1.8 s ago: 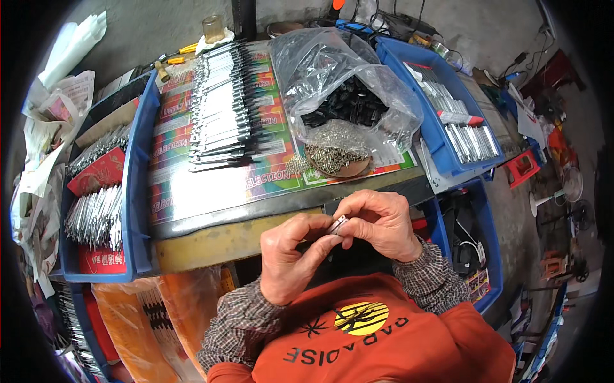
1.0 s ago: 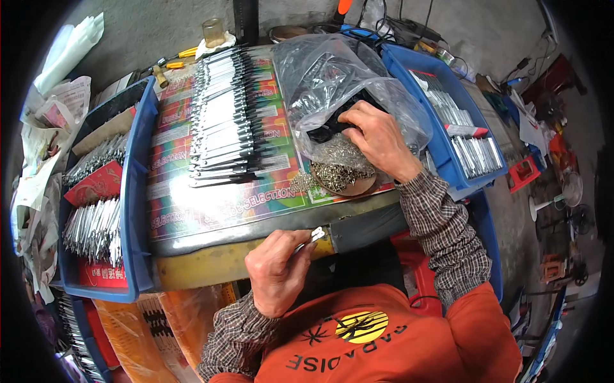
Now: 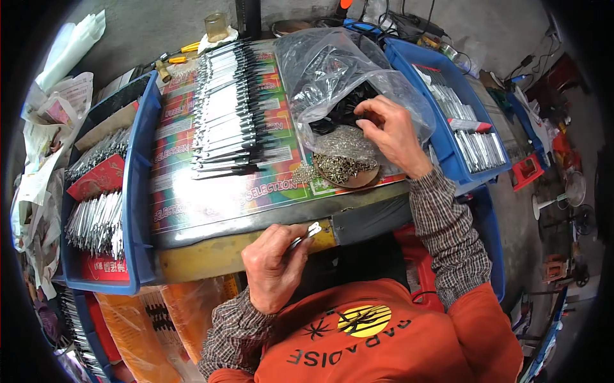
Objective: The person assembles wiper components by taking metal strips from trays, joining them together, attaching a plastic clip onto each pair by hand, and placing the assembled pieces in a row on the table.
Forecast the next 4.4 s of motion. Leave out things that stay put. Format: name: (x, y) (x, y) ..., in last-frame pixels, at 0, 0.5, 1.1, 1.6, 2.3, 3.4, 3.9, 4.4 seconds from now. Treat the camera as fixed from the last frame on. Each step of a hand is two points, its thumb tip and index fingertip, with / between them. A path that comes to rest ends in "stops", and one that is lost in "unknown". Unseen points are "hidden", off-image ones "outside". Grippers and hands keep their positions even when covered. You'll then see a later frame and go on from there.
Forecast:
pair of silver metal strips: (304, 236) (319, 243) (324, 256) (325, 260) (329, 270) hidden hidden hidden
black plastic clip: (365, 116) (365, 206) (351, 239) (349, 243) (345, 260) (348, 278) (348, 275) (345, 254)
left hand: (302, 240)/(303, 233) (318, 248)/(317, 240) (324, 262)/(323, 253) (324, 264)/(323, 256) (330, 275)/(331, 265) (334, 286)/(335, 278) (335, 284)/(335, 275) (329, 266)/(330, 255)
right hand: (361, 125)/(359, 113) (358, 213)/(356, 200) (354, 243)/(349, 228) (353, 245)/(346, 233) (349, 262)/(340, 254) (348, 281)/(345, 274) (348, 278)/(345, 270) (364, 236)/(366, 222)

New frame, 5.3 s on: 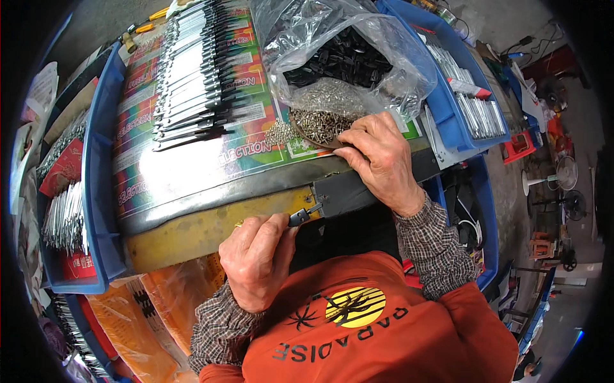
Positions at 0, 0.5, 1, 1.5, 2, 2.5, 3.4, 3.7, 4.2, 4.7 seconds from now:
black plastic clip: (302, 216) (310, 224) (317, 232) (317, 232) (317, 232) (316, 235) (312, 221) (304, 217) (301, 213) (306, 221)
small metal rivet: hidden (333, 172) (329, 219) (329, 220) (321, 221) (315, 228) hidden hidden hidden hidden
small metal rivet: hidden hidden hidden hidden hidden hidden hidden hidden (337, 145) (326, 194)
left hand: (287, 230)/(284, 220) (296, 238)/(292, 230) (303, 245)/(301, 237) unknown
right hand: (343, 150)/(346, 137) (343, 169)/(345, 163) (335, 215)/(337, 207) (334, 219)/(338, 210) (329, 219)/(332, 210) (322, 227)/(326, 222) (347, 185)/(350, 174) (346, 151)/(344, 133) (347, 146)/(346, 138) (335, 192)/(340, 185)

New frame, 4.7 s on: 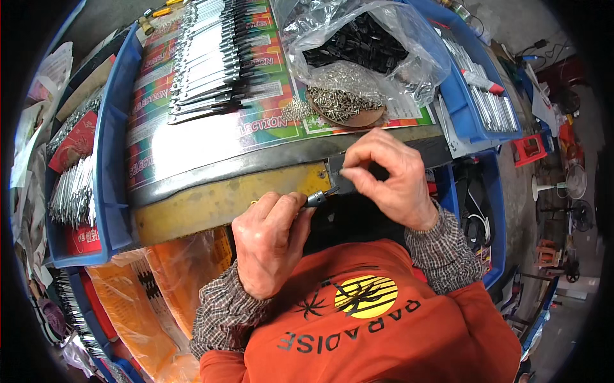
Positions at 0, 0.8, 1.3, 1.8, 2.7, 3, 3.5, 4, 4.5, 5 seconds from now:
black plastic clip: (319, 198) (322, 204) (321, 200) (279, 148) (220, 7) (220, 2) outside outside outside hidden
small metal rivet: (340, 171) (326, 204) hidden hidden hidden hidden hidden hidden hidden hidden
left hand: (303, 210)/(300, 203) (313, 219)/(310, 208) (303, 212)/(306, 200) (266, 164)/(260, 158) (203, 19)/(206, 11) (208, 8)/(209, 3) (212, 2)/outside (211, 2)/outside (214, 0)/outside outside
right hand: (349, 171)/(354, 163) (329, 208)/(338, 199) (333, 204)/(335, 194) (365, 151)/(370, 145) (354, 169)/(359, 156) (355, 178)/(358, 161) (355, 178)/(357, 167) (353, 182)/(357, 165) (354, 181)/(358, 165) (355, 172)/(357, 157)

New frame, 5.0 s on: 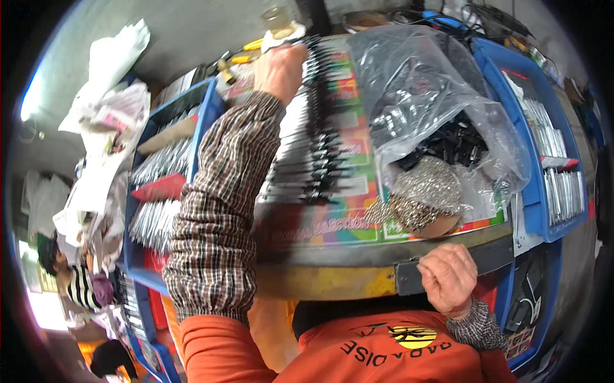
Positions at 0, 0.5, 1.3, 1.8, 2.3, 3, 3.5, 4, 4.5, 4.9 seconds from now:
silver metal strip: hidden hidden hidden hidden (160, 191) (212, 219) (266, 248) (355, 276) (379, 299) (386, 301)
silver metal strip: hidden hidden hidden hidden hidden hidden (561, 189) (492, 254) (401, 299) (393, 299)
left hand: (301, 57)/(304, 55) (198, 147)/(200, 144) (182, 207)/(179, 210) (167, 208)/(162, 206) (157, 200)/(157, 200) (220, 230)/(216, 233) (271, 256)/(268, 254) (353, 287)/(353, 279) (380, 306)/(383, 295) (386, 306)/(391, 296)
right hand: (421, 267)/(424, 258) (427, 255)/(431, 253) (435, 249)/(436, 248) (460, 257)/(464, 256) (554, 191)/(556, 189) (553, 186)/(556, 184) (557, 190)/(560, 189) (488, 261)/(489, 258) (393, 314)/(394, 284) (387, 311)/(389, 277)

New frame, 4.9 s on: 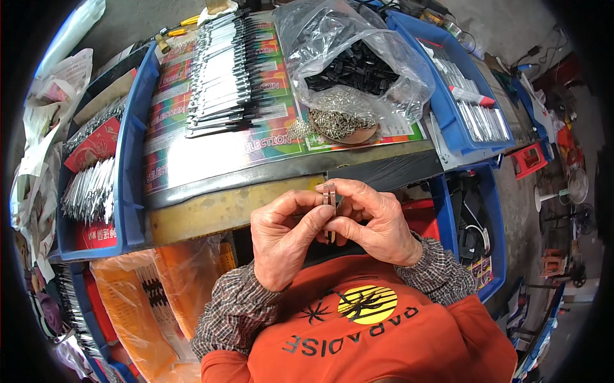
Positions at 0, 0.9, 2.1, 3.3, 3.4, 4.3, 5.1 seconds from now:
silver metal strip: (326, 206) (326, 202) (341, 201) (303, 190) (303, 188) (314, 194) (329, 218)
silver metal strip: (333, 208) (332, 204) (344, 202) (306, 192) (306, 190) (317, 196) (331, 220)
black plastic clip: hidden hidden hidden hidden hidden (372, 136) (346, 207)
left hand: (327, 210)/(330, 201) (326, 209)/(331, 208) (341, 212)/(340, 205) (302, 196)/(301, 187) (301, 195)/(301, 185) (312, 201)/(310, 192) (327, 224)/(328, 214)
right hand: (330, 224)/(322, 183) (330, 224)/(319, 185) (346, 200)/(342, 193) (358, 75)/(356, 65) (356, 77)/(354, 66) (364, 138)/(360, 130) (351, 209)/(346, 198)

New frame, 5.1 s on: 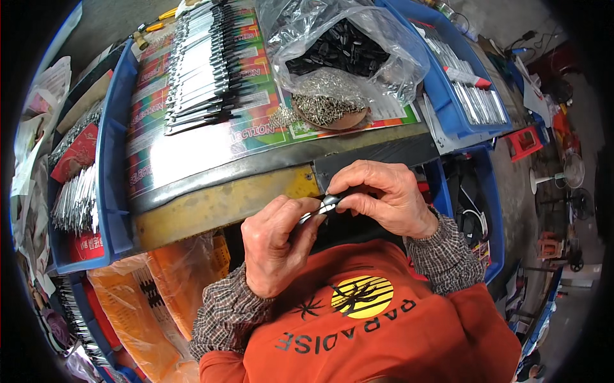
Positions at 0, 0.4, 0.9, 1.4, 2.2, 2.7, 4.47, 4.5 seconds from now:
silver metal strip: (318, 211) (326, 222) (325, 228) hidden hidden hidden hidden hidden
silver metal strip: (319, 213) (329, 223) (328, 229) hidden hidden hidden hidden hidden
black plastic clip: (335, 198) (334, 216) (338, 218) (337, 228) (335, 239) (334, 241) hidden hidden
left hand: (315, 217)/(316, 207) (320, 228)/(324, 218) (320, 234)/(323, 222) (321, 241)/(322, 231) (323, 246)/(323, 237) (322, 249)/(320, 241) unknown
right hand: (341, 200)/(334, 188) (345, 221)/(338, 210) (344, 217)/(338, 210) (340, 237)/(336, 220) (337, 243)/(335, 234) (336, 244)/(332, 234) (341, 136)/(343, 118) (340, 136)/(343, 118)

